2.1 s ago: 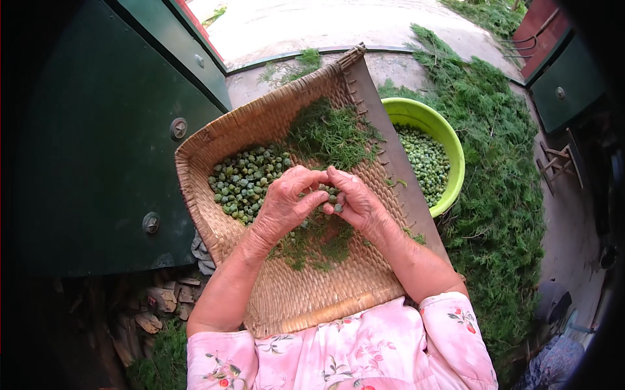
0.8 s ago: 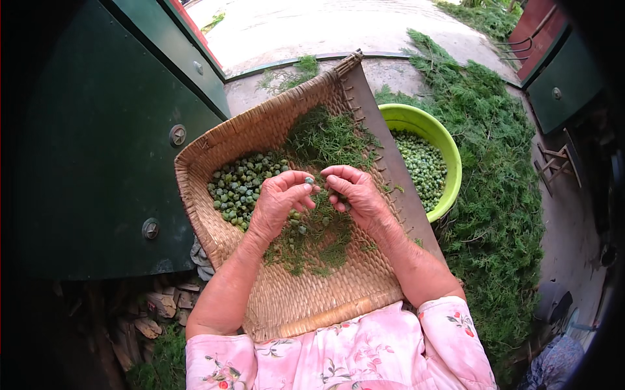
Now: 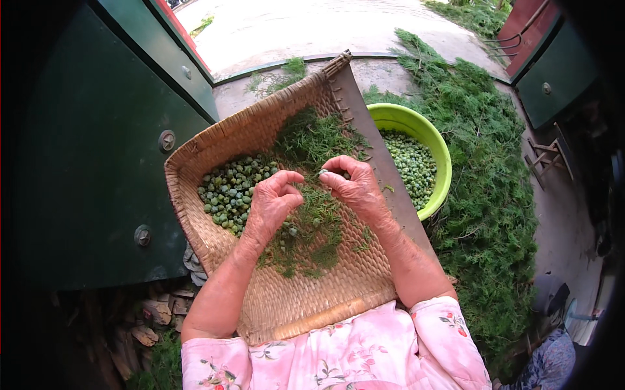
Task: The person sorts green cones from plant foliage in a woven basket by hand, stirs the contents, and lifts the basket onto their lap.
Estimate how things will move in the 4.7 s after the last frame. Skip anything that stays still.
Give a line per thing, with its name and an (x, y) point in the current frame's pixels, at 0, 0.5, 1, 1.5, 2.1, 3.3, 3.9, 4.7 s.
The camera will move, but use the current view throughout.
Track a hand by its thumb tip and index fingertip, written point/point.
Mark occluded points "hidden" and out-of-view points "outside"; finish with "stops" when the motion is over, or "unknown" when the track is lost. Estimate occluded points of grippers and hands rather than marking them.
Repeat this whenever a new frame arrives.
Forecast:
left hand: (300, 197)/(301, 182) (280, 182)/(283, 173) (272, 212)/(277, 201) (286, 209)/(288, 203) (303, 200)/(304, 201) (302, 203)/(302, 200) (297, 193)/(299, 190) (303, 206)/(300, 192)
right hand: (322, 175)/(323, 170) (427, 145)/(434, 137) (321, 230)/(311, 223) (310, 208)/(312, 202) (306, 203)/(306, 194) (315, 191)/(307, 185) (307, 194)/(306, 193) (315, 178)/(300, 187)

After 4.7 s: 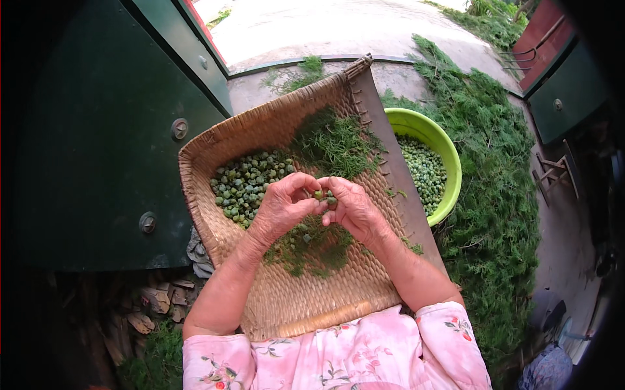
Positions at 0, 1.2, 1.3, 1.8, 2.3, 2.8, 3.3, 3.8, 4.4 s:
woven wicker basket: (309, 204) (309, 204) (309, 204) (309, 204) (309, 204) (309, 204) (302, 210) (298, 212) (294, 208)
handful of green cones: (329, 199) hidden hidden (323, 205) (331, 195) (347, 183) hidden hidden hidden
left hand: (317, 204)/(315, 190) (310, 205)/(308, 198) (304, 193)/(304, 187) (298, 179)/(301, 180) (316, 192)/(316, 186) (290, 181)/(287, 161) (222, 153)/(198, 128) (227, 149)/(201, 129) (229, 145)/(202, 126)
right hand: (331, 177)/(315, 185) (322, 199)/(318, 197) (315, 216)/(314, 207) (317, 214)/(314, 201) (322, 196)/(320, 185) (365, 161)/(345, 170) (416, 141)/(404, 139) (306, 231)/(299, 226) (311, 223)/(307, 217)

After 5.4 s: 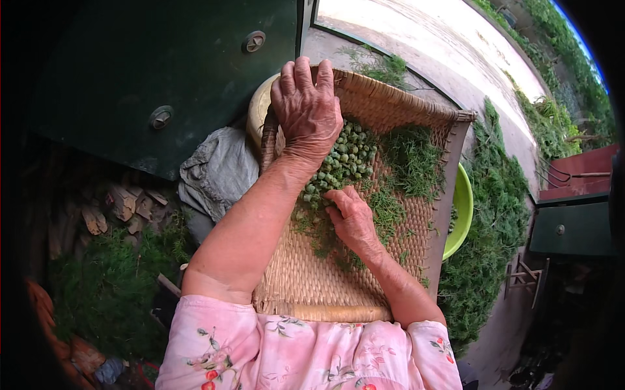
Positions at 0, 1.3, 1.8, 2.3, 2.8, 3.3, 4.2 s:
left hand: (332, 99)/(325, 61) (330, 97)/(327, 60) (332, 98)/(327, 62) (331, 100)/(326, 62) (332, 100)/(326, 62) (332, 98)/(326, 62) (342, 101)/(341, 67)
right hand: (331, 209)/(330, 196) (334, 234)/(332, 224) (322, 222)/(324, 209) (343, 214)/(342, 204) (329, 219)/(324, 211) (326, 217)/(328, 206) (359, 202)/(356, 203)

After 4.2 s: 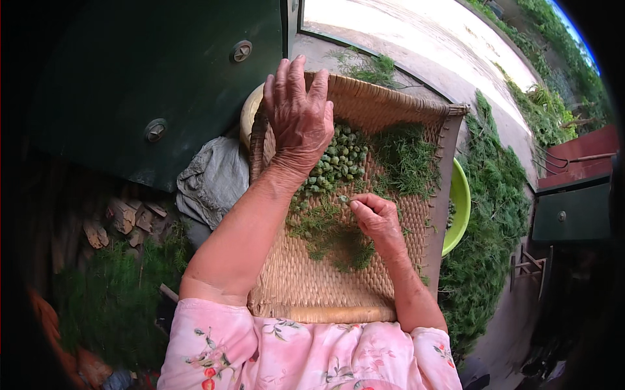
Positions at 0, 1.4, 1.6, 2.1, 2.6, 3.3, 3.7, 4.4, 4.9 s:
handful of green cones: hidden (401, 204) (451, 203) hidden hidden hidden hidden hidden hidden
left hand: (327, 104)/(323, 70) (357, 135)/(369, 109) (301, 99)/(298, 64) (321, 98)/(319, 67) (331, 98)/(327, 65) (339, 98)/(336, 66) stops
right hand: (352, 203)/(349, 205) (422, 183)/(401, 184) (472, 190)/(456, 184) (355, 204)/(358, 192) (321, 236)/(324, 228) (326, 231)/(325, 218) (339, 227)/(338, 214) (319, 242)/(317, 232) (330, 246)/(327, 236)

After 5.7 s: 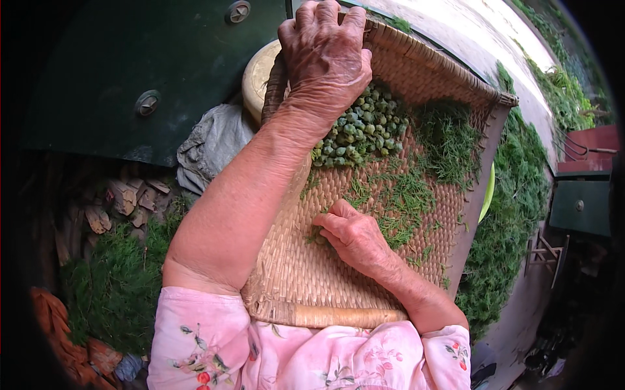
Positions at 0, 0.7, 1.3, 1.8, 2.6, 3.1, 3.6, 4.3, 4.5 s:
woven wicker basket: (367, 174) (368, 174) (384, 184) (384, 181) stops
left hand: (363, 52)/(355, 8) (366, 55)/(362, 7) (342, 57)/(345, 11) (347, 58)/(351, 12) (355, 63)/(352, 17) (355, 64)/(352, 19) (359, 60)/(356, 16) (364, 62)/(363, 19) unknown
right hand: (327, 231)/(321, 221) (328, 239)/(325, 226) (502, 177)/(505, 171) (394, 187)/(401, 173) (408, 189)/(411, 175) (342, 225)/(347, 188) (397, 199)/(403, 189) (376, 194)/(376, 181) (387, 192)/(391, 178)

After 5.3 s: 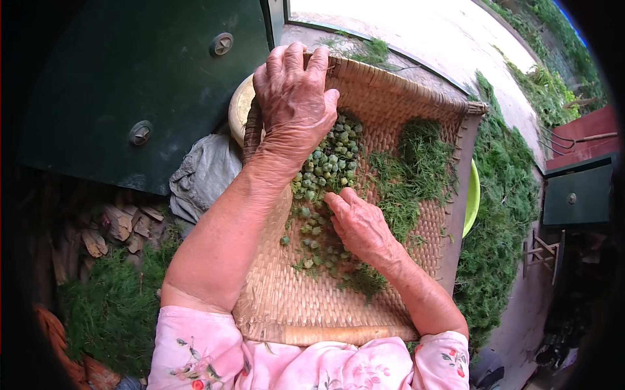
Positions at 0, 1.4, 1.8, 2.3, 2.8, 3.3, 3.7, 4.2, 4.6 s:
right hand: (337, 219)/(330, 199) (358, 214)/(364, 207) (361, 218)/(362, 208) (365, 229)/(360, 218) (386, 223)/(384, 209) (391, 217)/(390, 198) (399, 214)/(401, 194) (380, 229)/(381, 217) (370, 230)/(370, 218)

